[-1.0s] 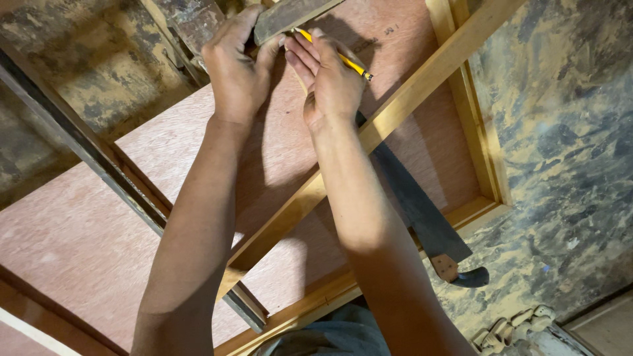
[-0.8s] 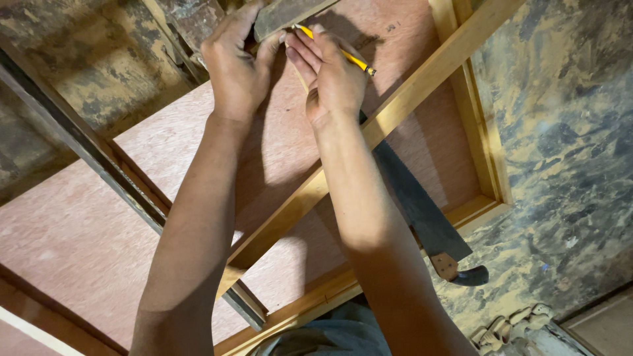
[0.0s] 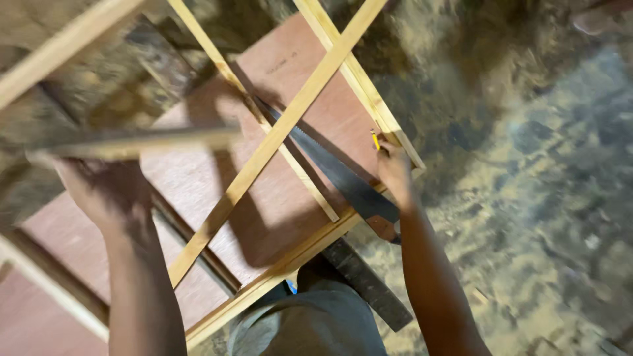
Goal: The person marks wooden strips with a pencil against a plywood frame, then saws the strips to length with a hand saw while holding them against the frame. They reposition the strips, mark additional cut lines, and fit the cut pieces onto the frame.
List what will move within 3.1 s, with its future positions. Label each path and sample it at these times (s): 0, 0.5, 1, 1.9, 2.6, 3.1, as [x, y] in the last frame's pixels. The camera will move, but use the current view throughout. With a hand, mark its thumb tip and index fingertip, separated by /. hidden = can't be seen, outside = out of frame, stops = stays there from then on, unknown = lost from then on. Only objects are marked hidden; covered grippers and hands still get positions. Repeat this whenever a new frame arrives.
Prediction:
short wooden strip: [139, 143] [260, 308] outside [345, 312] [381, 314] hidden
yellow pencil: [377, 142] [281, 211] [238, 255] stops
hand saw: [341, 178] [341, 178] [338, 165] [398, 232] outside outside
left hand: [50, 159]/[68, 136] [251, 288]/[269, 284] outside [321, 337]/[324, 301] [369, 310]/[390, 303] unknown
right hand: [379, 148]/[376, 142] [293, 213]/[286, 195] [373, 199]/[388, 175] [410, 284]/[421, 286] outside outside

